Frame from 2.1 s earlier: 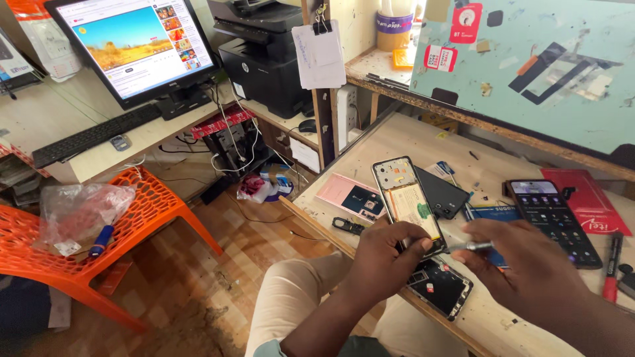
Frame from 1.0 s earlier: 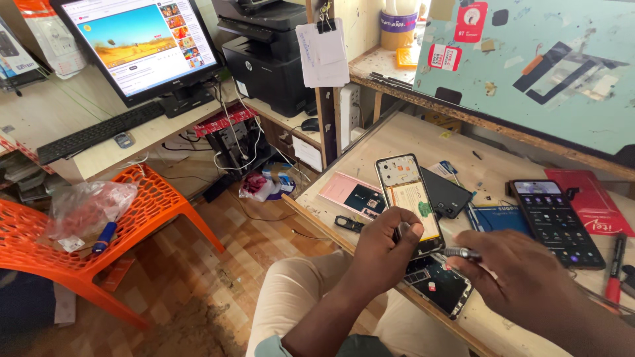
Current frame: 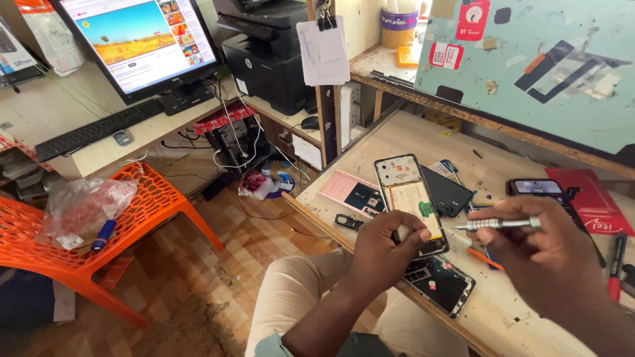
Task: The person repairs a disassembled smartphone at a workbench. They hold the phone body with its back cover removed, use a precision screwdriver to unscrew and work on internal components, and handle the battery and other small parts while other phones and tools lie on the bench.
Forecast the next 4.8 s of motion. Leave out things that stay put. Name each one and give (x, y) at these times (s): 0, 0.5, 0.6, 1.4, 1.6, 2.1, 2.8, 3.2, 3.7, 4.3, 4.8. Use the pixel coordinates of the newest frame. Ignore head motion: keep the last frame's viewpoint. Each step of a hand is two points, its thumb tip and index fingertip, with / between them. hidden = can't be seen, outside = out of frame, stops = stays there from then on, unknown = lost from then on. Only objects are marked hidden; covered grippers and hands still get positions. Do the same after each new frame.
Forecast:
opened smartphone body with exposed battery: (411, 204) (415, 207) (415, 207) (415, 206) (416, 206) (394, 196) (401, 195) stops
silver precision screwdriver: (496, 224) (485, 226) (487, 226) (484, 227) (483, 229) (489, 233) (464, 242) (466, 245) (477, 241) (480, 237) (472, 239)
left hand: (427, 234)/(420, 230) (431, 241)/(425, 235) (431, 241)/(425, 236) (429, 240)/(423, 233) (432, 243)/(425, 230) (406, 225)/(411, 201) (409, 232)/(418, 206) (412, 234)/(423, 218) (427, 242)/(426, 233) (425, 242)/(423, 227) (423, 238)/(422, 223)
right hand: (483, 233)/(498, 208) (483, 240)/(489, 212) (485, 240)/(491, 214) (481, 244)/(489, 217) (479, 244)/(487, 218) (479, 246)/(496, 215) (458, 257)/(467, 230) (456, 258)/(469, 232) (466, 252)/(486, 224) (470, 247)/(490, 218) (463, 249)/(476, 223)

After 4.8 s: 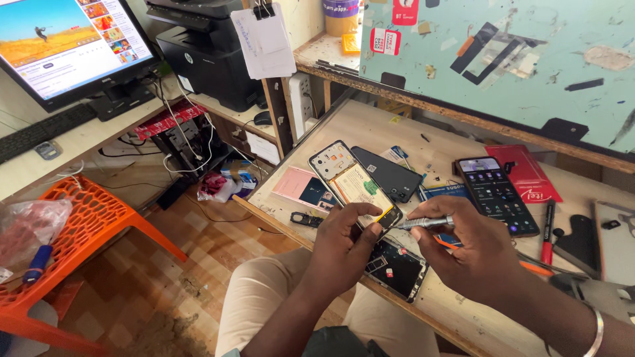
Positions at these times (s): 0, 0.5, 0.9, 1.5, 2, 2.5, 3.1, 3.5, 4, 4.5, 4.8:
opened smartphone body with exposed battery: (355, 186) (359, 187) (361, 190) (361, 190) (362, 191) (362, 190) (360, 190) (359, 189) (336, 188) (341, 188) (355, 192)
silver precision screwdriver: (423, 222) (415, 227) (416, 227) (415, 226) (413, 228) (417, 225) (415, 229) (412, 230) (419, 230) (417, 229) (436, 213)
left hand: (378, 226)/(376, 211) (377, 228)/(375, 197) (374, 225)/(365, 186) (373, 225)/(367, 188) (372, 226)/(366, 186) (373, 227)/(365, 185) (372, 227)/(365, 187) (371, 226)/(365, 187) (353, 217)/(346, 189) (357, 222)/(364, 210) (375, 235)/(378, 226)
right hand: (415, 234)/(425, 207) (415, 240)/(413, 212) (410, 244)/(421, 212) (415, 242)/(412, 214) (413, 247)/(411, 215) (408, 244)/(416, 211) (414, 245)/(414, 214) (407, 245)/(403, 217) (417, 243)/(417, 209) (413, 241)/(416, 207) (429, 223)/(438, 192)

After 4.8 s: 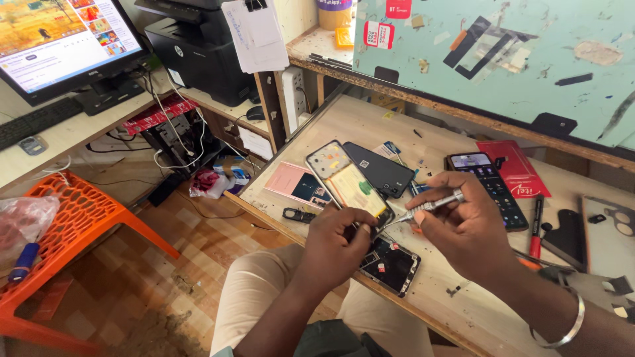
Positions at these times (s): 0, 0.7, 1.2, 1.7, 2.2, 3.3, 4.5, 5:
left hand: (369, 229)/(372, 220) (382, 234)/(381, 221) (380, 234)/(376, 227) (381, 233)/(377, 226) (379, 232)/(372, 213) (369, 230)/(362, 187) (370, 227)/(357, 184) (368, 228)/(355, 186)
right hand: (422, 217)/(431, 186) (428, 217)/(435, 189) (422, 219)/(429, 188) (423, 221)/(431, 190) (427, 214)/(445, 181) (414, 217)/(428, 190) (418, 227)/(423, 195) (418, 223)/(431, 195)

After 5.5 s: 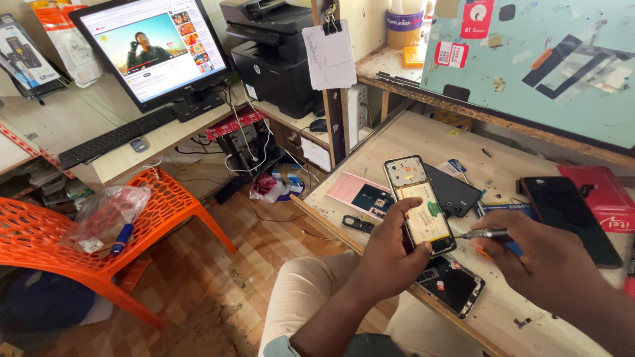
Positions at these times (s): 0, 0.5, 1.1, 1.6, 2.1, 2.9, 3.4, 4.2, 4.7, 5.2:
opened smartphone body with exposed battery: (419, 205) (399, 196) (397, 196) (403, 197) (420, 206) stops
silver precision screwdriver: (484, 233) (488, 234) (463, 252) (479, 239) (495, 227) (501, 229) (497, 233) (483, 232) (490, 234) (495, 234)
left hand: (428, 244)/(417, 201) (412, 234)/(403, 198) (410, 234)/(402, 198) (413, 240)/(421, 223) (440, 251)/(438, 240) (436, 249)/(434, 237) (429, 242)/(435, 218) (431, 241)/(431, 219) (429, 241)/(411, 220) (431, 242)/(413, 226)
right hand: (479, 248)/(488, 228) (480, 249)/(490, 212) (459, 267)/(457, 235) (474, 252)/(482, 217) (489, 236)/(499, 208) (490, 240)/(509, 207) (482, 241)/(501, 206) (478, 253)/(485, 209) (478, 250)/(497, 215) (481, 249)/(499, 216)

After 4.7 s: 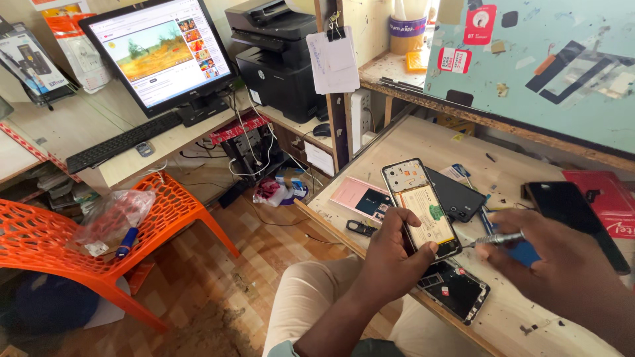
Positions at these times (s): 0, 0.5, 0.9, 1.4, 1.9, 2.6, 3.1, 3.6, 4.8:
opened smartphone body with exposed battery: (421, 209) (423, 209) (421, 208) (422, 211) (424, 212) (398, 205) (398, 202) (418, 208) (422, 209)
silver precision screwdriver: (495, 239) (500, 239) (493, 239) (497, 242) (496, 243) (473, 252) (489, 241) (492, 234) (498, 234)
left hand: (433, 246)/(414, 225) (435, 247)/(417, 231) (435, 246)/(418, 230) (436, 247)/(422, 234) (436, 244)/(421, 230) (417, 227)/(399, 199) (419, 229)/(414, 214) (440, 249)/(438, 230) (442, 248)/(439, 241)
right hand: (483, 255)/(502, 220) (486, 254)/(504, 221) (487, 259)/(485, 213) (487, 259)/(501, 227) (483, 256)/(500, 225) (468, 263)/(468, 237) (485, 249)/(491, 230) (495, 245)/(500, 221) (500, 245)/(504, 221)

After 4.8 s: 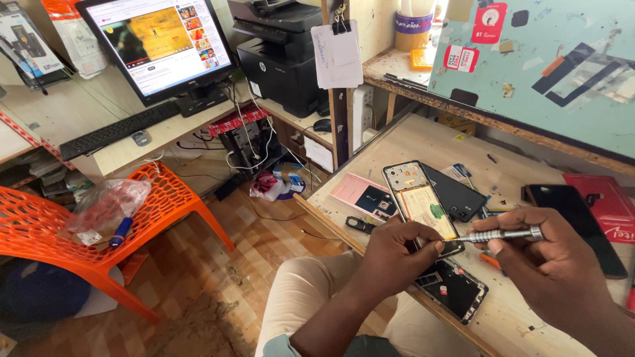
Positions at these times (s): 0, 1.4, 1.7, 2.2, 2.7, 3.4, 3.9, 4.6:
silver precision screwdriver: (498, 235) (499, 237) (513, 234) (493, 247) (488, 243) (479, 247) (474, 250) (475, 251)
left hand: (441, 247)/(438, 240) (441, 251)/(437, 241) (439, 247)/(437, 241) (423, 230)/(425, 230) (428, 234)/(429, 233) (429, 236)/(429, 235) (436, 240)/(436, 236) (439, 243)/(439, 240)
right hand: (499, 247)/(505, 223) (496, 248)/(505, 223) (512, 247)/(523, 224) (490, 257)/(500, 230) (483, 253)/(493, 230) (478, 258)/(488, 233) (467, 264)/(475, 230) (467, 264)/(478, 234)

